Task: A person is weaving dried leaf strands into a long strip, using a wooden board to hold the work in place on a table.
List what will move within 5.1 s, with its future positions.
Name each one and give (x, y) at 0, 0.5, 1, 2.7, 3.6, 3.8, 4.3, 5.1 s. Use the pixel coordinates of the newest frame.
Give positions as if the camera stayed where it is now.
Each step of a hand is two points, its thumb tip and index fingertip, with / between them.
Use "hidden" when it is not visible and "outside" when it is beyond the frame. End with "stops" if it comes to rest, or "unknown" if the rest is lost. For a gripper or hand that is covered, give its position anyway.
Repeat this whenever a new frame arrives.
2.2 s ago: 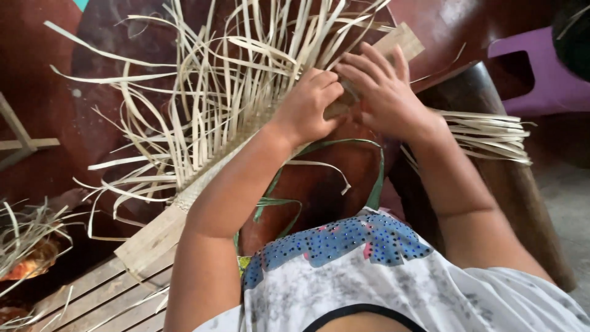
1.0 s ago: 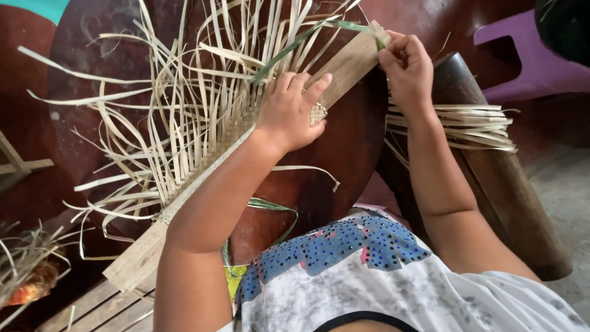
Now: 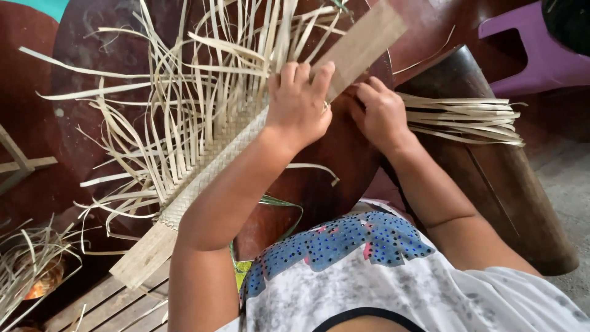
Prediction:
wooden board: (258, 146) (259, 150) (255, 156) (244, 165) (253, 158) stops
green plastic twine: (341, 6) (331, 11) (343, 120) (338, 118) (342, 101) (341, 99) (330, 61) (340, 68)
left hand: (323, 107)/(328, 69) (322, 111)/(331, 76) (318, 111)/(327, 79) (315, 88)/(316, 49) (318, 78)/(322, 64) (316, 79)/(323, 61) (324, 87)/(321, 53) (337, 95)/(330, 87)
right hand: (346, 97)/(349, 92) (343, 119)/(346, 112) (338, 30)/(362, 29) (329, 25)/(357, 22) (359, 124)/(375, 116) (358, 109)/(360, 112) (334, 78)/(336, 61) (329, 76)/(341, 86)

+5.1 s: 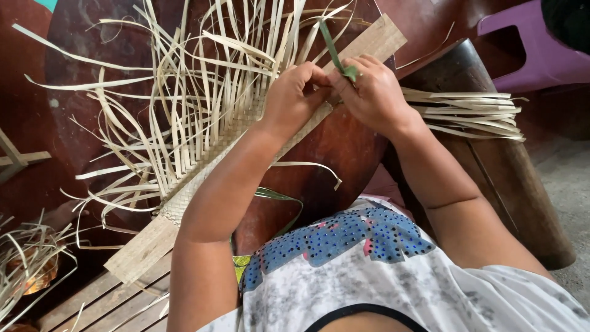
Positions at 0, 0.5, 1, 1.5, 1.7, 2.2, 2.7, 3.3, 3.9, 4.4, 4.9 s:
green plastic twine: (343, 68) (330, 78) (322, 77) (329, 79) (338, 65) (347, 72) (332, 74) (331, 75) (335, 78) (330, 81) (329, 69)
left hand: (339, 95)/(332, 87) (328, 79)/(333, 78) (329, 82)/(324, 75) (334, 83)/(330, 68) (340, 94)/(320, 63) (341, 99)/(334, 90) (331, 80)/(324, 81) (321, 85)/(324, 76) (334, 57)/(322, 66) (313, 46)/(315, 50) (329, 62)/(323, 66)
right hand: (332, 75)/(343, 87) (333, 70)/(338, 86) (328, 92)/(329, 59) (345, 96)/(335, 44) (348, 88)/(339, 44) (353, 55)/(341, 46) (326, 55)/(330, 44) (344, 102)/(334, 96) (349, 95)/(347, 94) (357, 101)/(356, 101) (335, 67)/(341, 59)

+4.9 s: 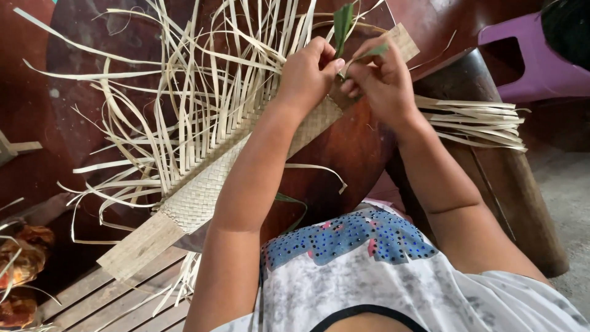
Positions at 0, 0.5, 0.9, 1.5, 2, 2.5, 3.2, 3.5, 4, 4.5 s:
green plastic twine: (343, 70) (344, 82) (343, 80) (343, 85) (344, 82) (340, 80) (335, 76) (333, 73) (337, 72) (334, 78)
left hand: (342, 63)/(336, 67) (344, 61)/(334, 66) (338, 62)/(330, 66) (337, 57)/(325, 62) (342, 61)/(335, 63) (336, 92)/(339, 99) (343, 89)/(340, 104) (342, 84)/(336, 98) (338, 78)/(337, 80) (349, 87)/(347, 88)
right hand: (349, 69)/(357, 61) (356, 104)/(347, 98) (348, 92)/(349, 94) (354, 112)/(355, 109) (363, 107)/(352, 103) (358, 77)/(356, 76) (352, 80)/(344, 67) (347, 82)/(340, 72) (349, 81)/(348, 76) (349, 79)/(349, 76)

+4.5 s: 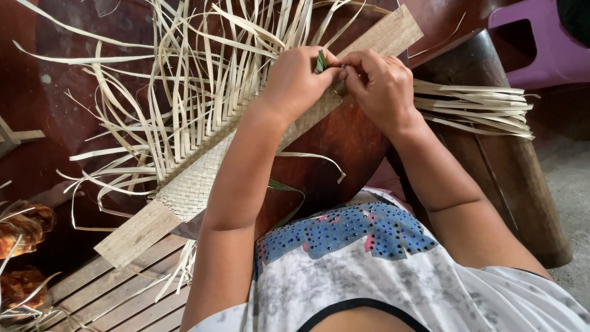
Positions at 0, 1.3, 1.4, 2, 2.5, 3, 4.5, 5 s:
green plastic twine: (330, 65) (353, 59) (346, 59) (349, 67) (350, 60) (354, 59) (347, 54) (346, 47)
left hand: (345, 74)/(344, 75) (345, 70)/(348, 63) (331, 64)/(334, 34) (334, 72)/(348, 63) (333, 67)/(341, 54) (341, 65)/(343, 61) (339, 66)/(341, 62) (345, 55)/(335, 62)
right hand: (346, 65)/(346, 63) (343, 80)/(357, 76) (344, 74)/(354, 69) (347, 65)/(357, 53) (356, 62)/(347, 58) (355, 67)/(354, 51) (350, 68)/(350, 69) (352, 71)/(349, 69)

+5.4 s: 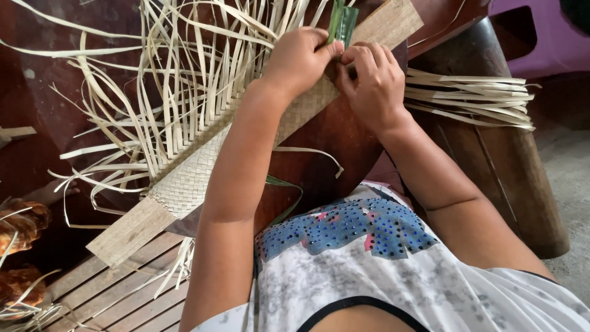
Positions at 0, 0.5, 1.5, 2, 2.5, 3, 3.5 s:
wooden board: (256, 132) (256, 132) (251, 138) (255, 114) (261, 79) stops
woven leaf strip with loose strands: (224, 121) (224, 121) (228, 120) (230, 101) (247, 72) (250, 74) (245, 73)
green plastic twine: (340, 39) (337, 45) (339, 52) (338, 19) hidden hidden hidden
left hand: (341, 45)/(332, 60) (332, 33)/(327, 39) (210, 193)/(187, 166) (195, 212)/(175, 191) (210, 189)/(198, 157) (217, 191)/(204, 152) (223, 196)/(193, 167)
right hand: (343, 62)/(347, 60) (351, 82)/(348, 70) (313, 115)/(308, 102) (335, 77)/(311, 66) (349, 25)/(335, 1) (269, 127)/(249, 113) (241, 157)/(195, 144)

